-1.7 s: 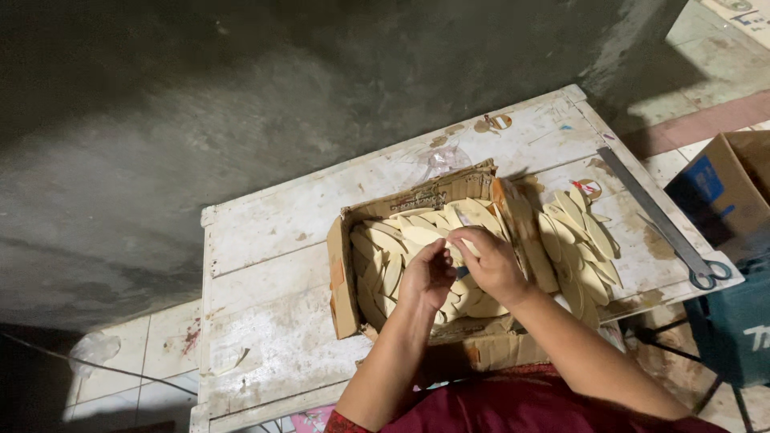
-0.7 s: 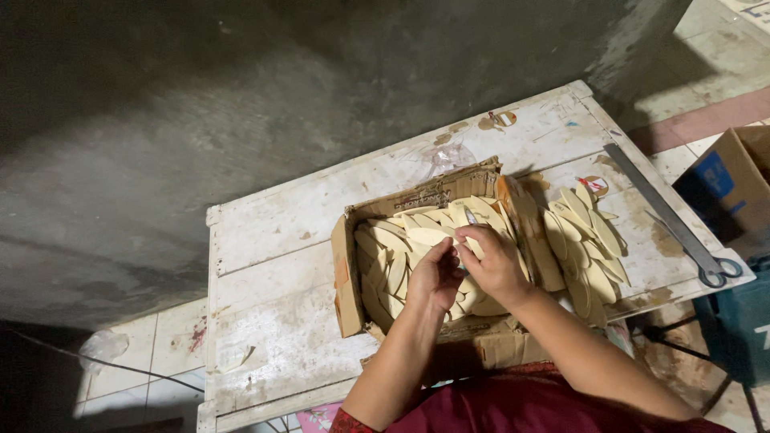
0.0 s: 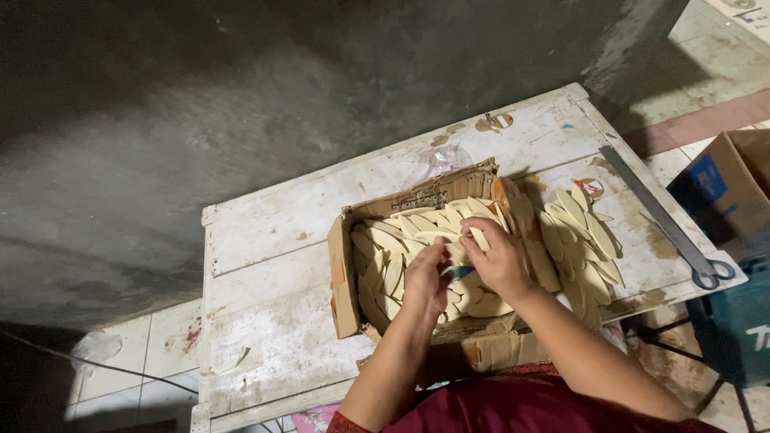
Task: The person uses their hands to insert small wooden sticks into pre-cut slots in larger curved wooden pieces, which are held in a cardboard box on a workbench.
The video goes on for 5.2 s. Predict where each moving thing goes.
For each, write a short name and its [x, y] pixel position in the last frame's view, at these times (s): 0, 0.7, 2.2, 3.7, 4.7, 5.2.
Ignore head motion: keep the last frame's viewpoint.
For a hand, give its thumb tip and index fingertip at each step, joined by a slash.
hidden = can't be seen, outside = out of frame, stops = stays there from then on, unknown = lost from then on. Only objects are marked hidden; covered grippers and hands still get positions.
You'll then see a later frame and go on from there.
roll of cream tape: [478, 239] [487, 233] [481, 243] [478, 239] [468, 245] [461, 252]
leaf-shaped pale wooden piece: [437, 238] [452, 248] [437, 241] [443, 248] [451, 244] [454, 248]
left hand: [442, 236]/[444, 248] [456, 256]/[452, 254] [437, 249]/[433, 252] [444, 252]/[441, 253] [446, 249]/[449, 244] [456, 247]/[456, 253]

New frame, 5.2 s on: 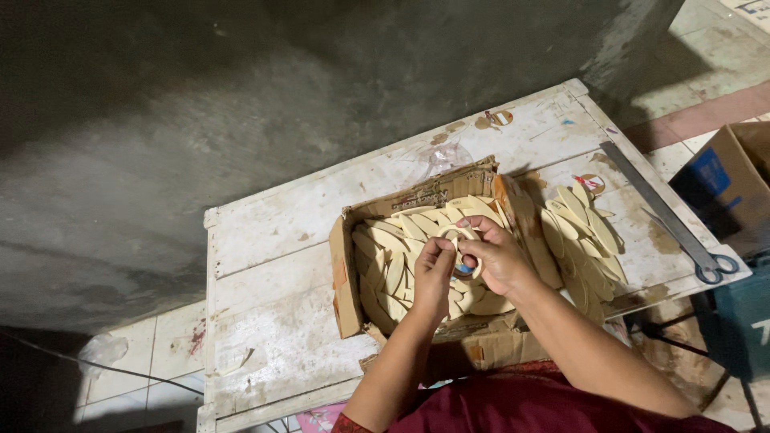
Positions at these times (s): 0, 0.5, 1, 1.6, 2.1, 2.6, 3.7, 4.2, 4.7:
roll of cream tape: [461, 249] [466, 245] [473, 239] [475, 236] [472, 232] [464, 242] [461, 237] [456, 248] [472, 235]
leaf-shaped pale wooden piece: [454, 245] [453, 256] [455, 251] [457, 243] [454, 240] [447, 246] [447, 270] [444, 270] [456, 252]
left hand: [455, 244]/[456, 250] [453, 246]/[457, 251] [451, 240]/[453, 249] [454, 239]/[457, 245] [452, 234]/[454, 242] [444, 232]/[446, 240] [449, 244]/[459, 252] [449, 248]/[459, 260] [442, 242]/[454, 251]
right hand: [458, 249]/[459, 226] [456, 249]/[453, 225] [464, 238]/[463, 222] [461, 243]/[462, 222] [458, 237]/[456, 217] [456, 239]/[451, 223] [448, 237]/[451, 224] [450, 234]/[449, 230] [459, 236]/[460, 220]

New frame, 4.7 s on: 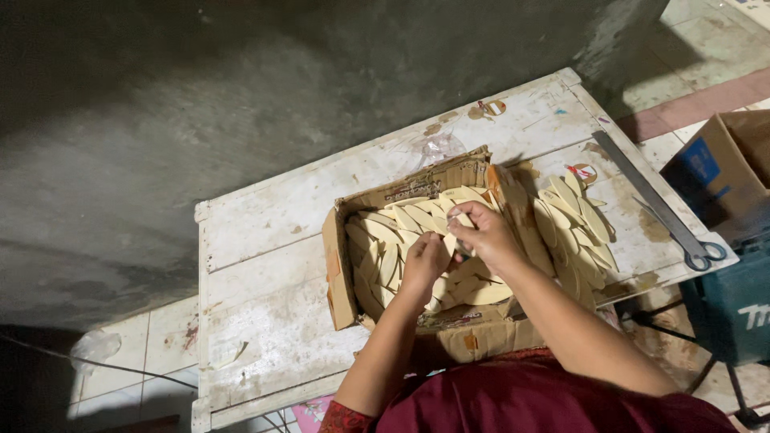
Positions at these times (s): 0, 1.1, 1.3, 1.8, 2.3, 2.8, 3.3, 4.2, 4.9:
roll of cream tape: [464, 227] [480, 220] [498, 213] [578, 191] [487, 255] [448, 286] [447, 291] hidden [472, 237]
leaf-shaped pale wooden piece: [449, 244] [449, 238] [460, 230] [559, 222] [556, 234] stops
left hand: [435, 235]/[447, 243] [418, 246]/[422, 250] [421, 246]/[425, 257] [442, 272]/[437, 278] [436, 296]/[435, 292] [427, 277]/[428, 274] [435, 274]/[434, 277] [419, 251]/[420, 246] [440, 262]/[436, 253]
right hand: [452, 228]/[452, 212] [464, 225]/[466, 211] [482, 217]/[488, 200] [562, 195]/[563, 179] [487, 250]/[483, 223] [448, 304]/[433, 275] [445, 303]/[427, 277] [443, 254]/[442, 253] [452, 247]/[463, 227]

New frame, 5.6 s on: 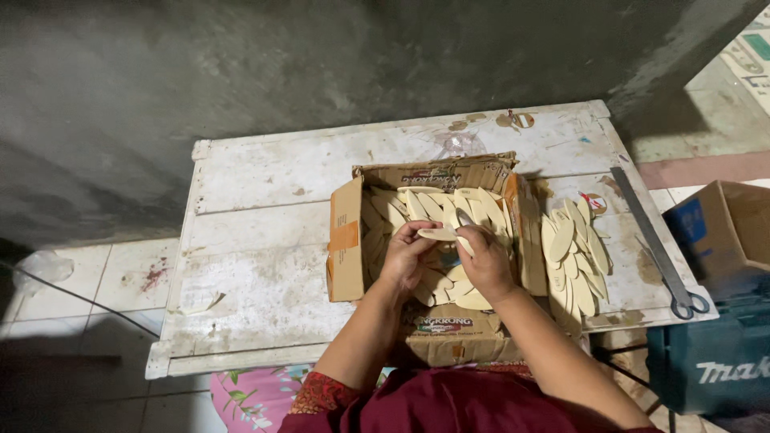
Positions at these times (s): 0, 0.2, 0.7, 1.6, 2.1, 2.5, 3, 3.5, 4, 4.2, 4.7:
roll of cream tape: [464, 237] [467, 241] [454, 244] [465, 256] [461, 262] [468, 259] [455, 255] [455, 262] [455, 256] stops
leaf-shaped pale wooden piece: [438, 235] [438, 236] [438, 240] [436, 246] [437, 251] hidden hidden hidden hidden hidden hidden
left hand: [437, 237]/[430, 224] [437, 235]/[428, 231] [443, 241]/[443, 239] [436, 239]/[436, 236] [451, 250]/[451, 253] [449, 247]/[449, 254] [432, 228]/[434, 229] [439, 231]/[438, 228] [443, 223]/[444, 215] [449, 219]/[451, 214] [445, 221]/[444, 215]
right hand: [456, 239]/[455, 228] [452, 239]/[461, 222] [456, 243]/[457, 244] [464, 242]/[464, 244] [453, 239]/[454, 238] [469, 219]/[473, 223] [467, 233]/[463, 235] [454, 244]/[448, 245] [452, 234]/[449, 237] [455, 226]/[453, 228] [464, 229]/[463, 231]

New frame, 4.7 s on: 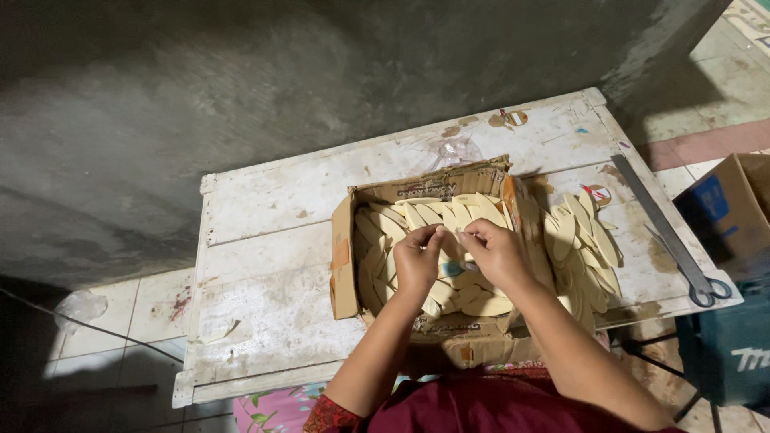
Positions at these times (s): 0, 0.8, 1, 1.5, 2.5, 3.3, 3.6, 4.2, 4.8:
roll of cream tape: [457, 265] [461, 268] [462, 267] [460, 265] [469, 271] [471, 274] [477, 278] [471, 264] [463, 247]
left hand: [442, 232]/[441, 226] [452, 238]/[452, 230] [450, 239]/[454, 229] [443, 230]/[450, 229] [435, 228]/[441, 227] [445, 230]/[447, 232] [447, 235]/[446, 249] [445, 233]/[444, 244] [440, 222]/[437, 223]
right hand: [461, 240]/[460, 241] [452, 239]/[454, 241] [456, 237]/[459, 239] [455, 238]/[457, 238] [453, 236]/[462, 237] [454, 237]/[455, 238] [455, 244]/[460, 242] [453, 259]/[455, 259] [448, 246]/[452, 236]

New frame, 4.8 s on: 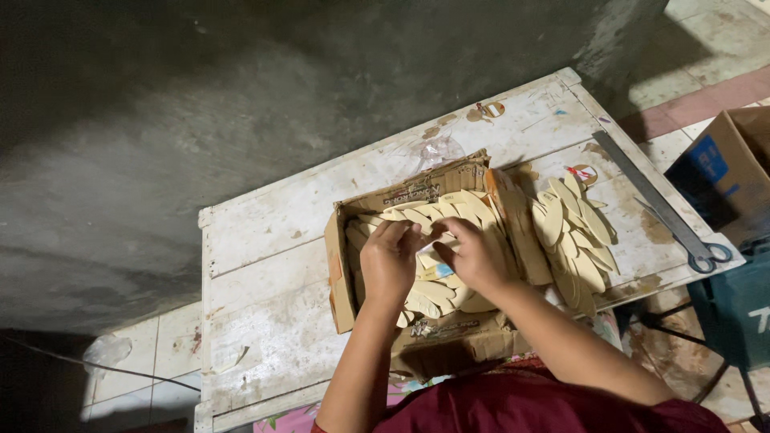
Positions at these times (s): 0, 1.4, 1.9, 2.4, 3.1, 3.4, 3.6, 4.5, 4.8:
roll of cream tape: [446, 247] [449, 264] [439, 271] [443, 269] [450, 261] [454, 253] [457, 246] [469, 218] [469, 220]
leaf-shaped pale wooden piece: hidden [416, 248] [412, 251] [413, 258] [415, 255] [419, 256] [419, 256] [417, 277] [420, 280]
left hand: [417, 226]/[415, 227] [404, 238]/[406, 243] [390, 239]/[393, 247] [396, 244]/[397, 251] [395, 248]/[400, 248] [403, 249]/[408, 246] [400, 249]/[405, 246] [420, 292]/[420, 273] [433, 290]/[421, 285]
right hand: [432, 248]/[434, 237] [439, 257]/[439, 251] [447, 260]/[435, 256] [441, 274]/[435, 265] [439, 257]/[439, 254] [439, 258]/[446, 257] [438, 248]/[446, 251] [453, 246]/[446, 248] [457, 245]/[451, 241]

